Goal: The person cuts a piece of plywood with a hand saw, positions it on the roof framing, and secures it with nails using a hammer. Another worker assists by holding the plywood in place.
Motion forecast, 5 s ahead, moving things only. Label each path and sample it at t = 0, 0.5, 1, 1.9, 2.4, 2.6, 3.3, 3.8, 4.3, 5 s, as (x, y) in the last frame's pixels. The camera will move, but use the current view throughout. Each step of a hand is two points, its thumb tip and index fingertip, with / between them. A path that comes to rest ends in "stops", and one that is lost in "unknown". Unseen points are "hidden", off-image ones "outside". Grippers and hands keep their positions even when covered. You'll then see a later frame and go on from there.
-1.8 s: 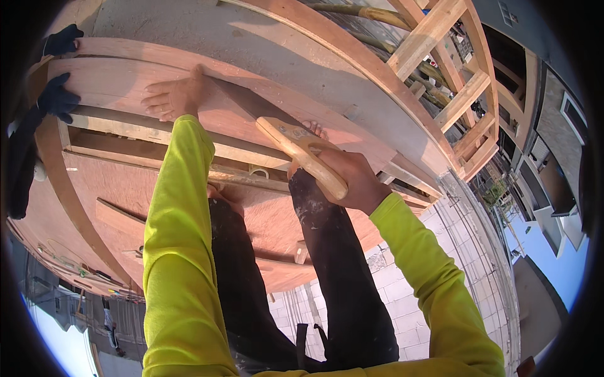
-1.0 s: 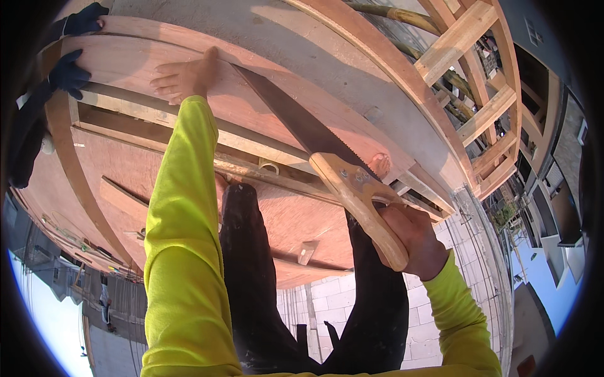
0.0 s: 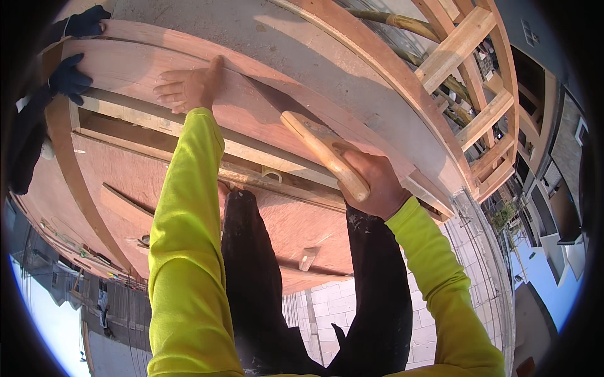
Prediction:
hand saw with wooden handle: (302, 125) (313, 137) (317, 139) (376, 195) (372, 186) (339, 153) (377, 183) (378, 191) (396, 204) (360, 159)
long pinkish plywood plank: (212, 92) (212, 96) (211, 99) (228, 101) (231, 102) (230, 108) (236, 102) (244, 109) (244, 110) (253, 105)
left hand: (215, 55)/(154, 80) (216, 65)/(158, 90) (219, 60)/(160, 85) (243, 68)/(181, 87) (239, 65)/(178, 83) (237, 60)/(177, 82) (240, 66)/(180, 85) (268, 82)/(209, 103) (266, 79)/(205, 101) (273, 78)/(213, 98)
right hand: (351, 200)/(349, 183) (357, 212)/(354, 191) (354, 198)/(351, 174) (416, 261)/(416, 258) (405, 247)/(404, 235) (378, 212)/(378, 200) (406, 238)/(404, 223) (409, 245)/(409, 234) (425, 257)/(427, 253) (388, 217)/(389, 203)

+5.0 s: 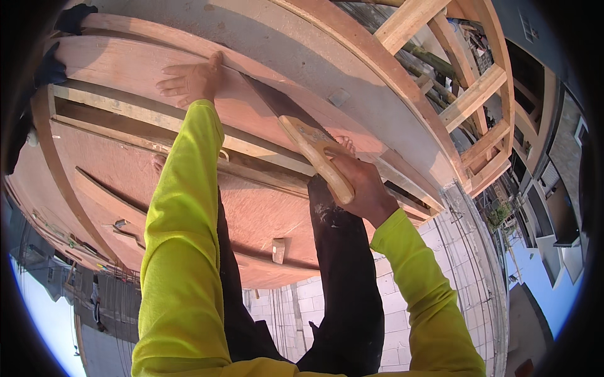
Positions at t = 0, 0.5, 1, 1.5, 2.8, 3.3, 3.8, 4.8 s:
hand saw with wooden handle: (296, 127) (315, 151) (304, 135) (311, 135) (367, 192) (365, 181) (342, 155) (350, 165)
long pinkish plywood plank: (198, 82) (195, 92) (201, 99) (200, 91) (209, 93) (211, 90) (212, 87) (215, 97)
left hand: (217, 53)/(160, 78) (213, 56)/(158, 83) (216, 62)/(160, 82) (238, 65)/(175, 75) (226, 59)/(171, 86) unknown
right hand: (336, 201)/(335, 182) (356, 216)/(356, 202) (336, 186)/(335, 163) (341, 186)/(338, 165) (404, 255)/(406, 252) (397, 235)/(397, 229) (377, 209)/(377, 200) (388, 219)/(390, 214)

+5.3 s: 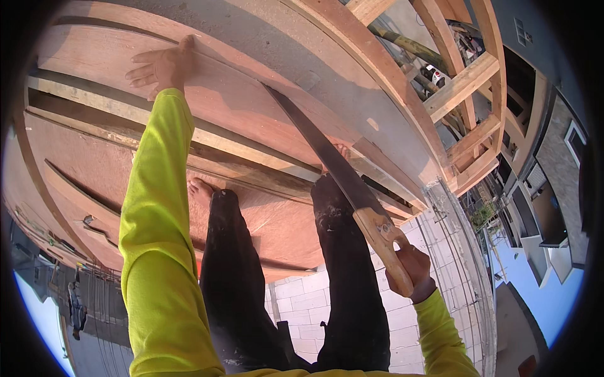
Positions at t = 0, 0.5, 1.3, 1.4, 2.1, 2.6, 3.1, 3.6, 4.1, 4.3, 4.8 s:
hand saw with wooden handle: (349, 186) (306, 131) (327, 144) (322, 142) (359, 181) (337, 149) (345, 168) (346, 163) (372, 194) (360, 176) (349, 163)
long pinkish plywood plank: (175, 71) (191, 74) (196, 77) (196, 81) (201, 79) (203, 78) (198, 87) (207, 82) (214, 88) (218, 85) (218, 83)
left hand: (193, 35)/(136, 65) (233, 52)/(168, 73) (240, 53)/(174, 73) (237, 55)/(171, 75) (237, 51)/(168, 72) (238, 50)/(173, 71) (223, 50)/(166, 71) (266, 72)/(198, 86) (266, 72)/(197, 90) (270, 68)/(200, 84) (267, 67)/(199, 83)
right hand: (375, 256)/(374, 244) (340, 198)/(339, 179) (363, 214)/(364, 200) (354, 209)/(356, 195) (386, 232)/(388, 225) (370, 209)/(369, 197) (381, 226)/(382, 220) (377, 220)/(378, 215) (398, 245)/(399, 241) (393, 233)/(395, 231) (381, 222)/(384, 217)

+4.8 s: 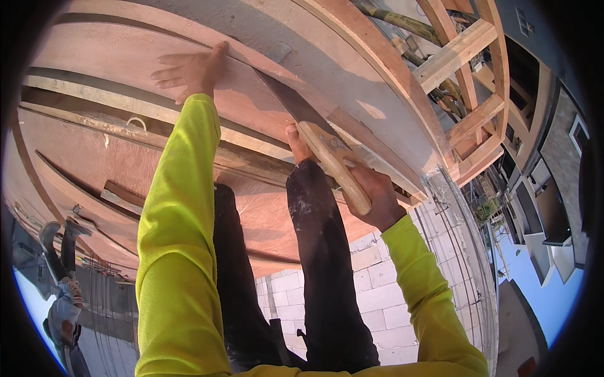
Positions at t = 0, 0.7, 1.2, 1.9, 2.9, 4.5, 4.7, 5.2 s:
hand saw with wooden handle: (311, 131) (346, 158) (327, 136) (370, 176) (357, 162) (340, 70) (323, 61) (323, 61)
long pinkish plywood plank: (172, 63) (175, 67) (176, 66) (182, 66) (182, 69) (189, 73) (186, 65) (160, 84)
left hand: (220, 41)/(155, 67) (223, 37)/(156, 63) (222, 39)/(156, 67) (222, 40)/(155, 68) (219, 43)/(153, 71) (216, 39)/(157, 61) (227, 39)/(164, 54) (172, 131)/(187, 126)
right hand: (357, 201)/(360, 195) (378, 213)/(379, 208) (368, 200)/(368, 194) (396, 232)/(396, 229) (394, 222)/(394, 220) (356, 122)/(356, 105) (304, 101)/(315, 87) (309, 148)/(314, 141)

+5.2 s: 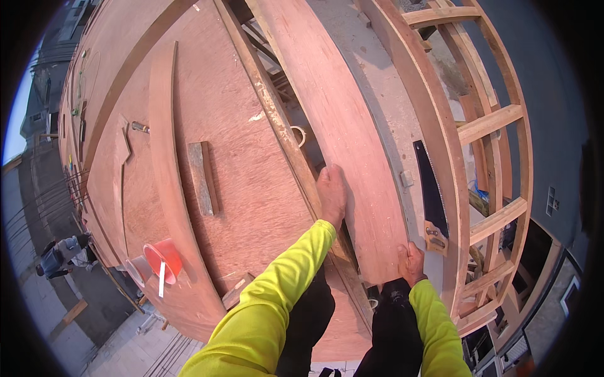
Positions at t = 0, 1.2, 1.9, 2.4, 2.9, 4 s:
long pinkish plywood plank: (347, 132) (307, 131) (322, 158) (325, 176) (330, 184) (308, 125)
left hand: (335, 167)/(342, 173) (297, 174)/(295, 180) (305, 185)/(296, 185) (303, 185)/(297, 187) (302, 189)/(294, 188) (299, 240)/(293, 234)
right hand: (399, 246)/(401, 245) (355, 235)/(367, 235) (359, 230)/(374, 229) (358, 230)/(370, 227) (366, 215)/(371, 212) (383, 160)/(369, 127)

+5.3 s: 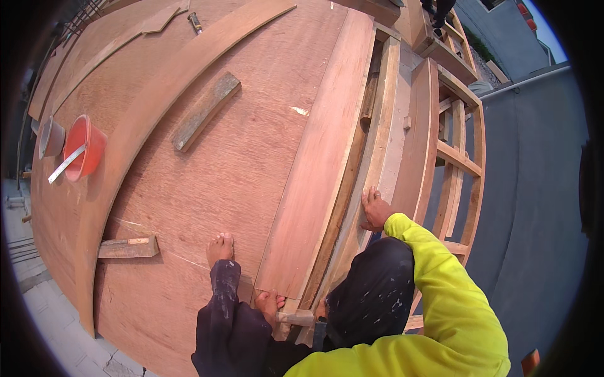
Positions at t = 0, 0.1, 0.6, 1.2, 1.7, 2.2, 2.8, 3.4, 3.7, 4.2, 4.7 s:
long pinkish plywood plank: (321, 156) (322, 156) (323, 156) (312, 209) (312, 209) (312, 209) (316, 208) (317, 200) (323, 195) (332, 155) (331, 142)
left hand: (227, 236)/(222, 231) (228, 234)/(224, 234) (227, 238)/(222, 232) (229, 237)/(228, 230) (226, 232)/(228, 231) (229, 235)/(225, 233) (238, 235)/(232, 232) (229, 237)/(227, 231) (230, 231)/(227, 231) (233, 232)/(231, 231) (211, 280)/(211, 278)
right hand: (363, 227)/(366, 193) (363, 228)/(365, 194) (369, 222)/(369, 190) (370, 216)/(368, 185) (370, 216)/(368, 184) (369, 216)/(367, 184) (335, 210)/(347, 208) (322, 201)/(334, 206) (324, 201)/(341, 204) (304, 213)/(301, 191) (308, 221)/(303, 192)

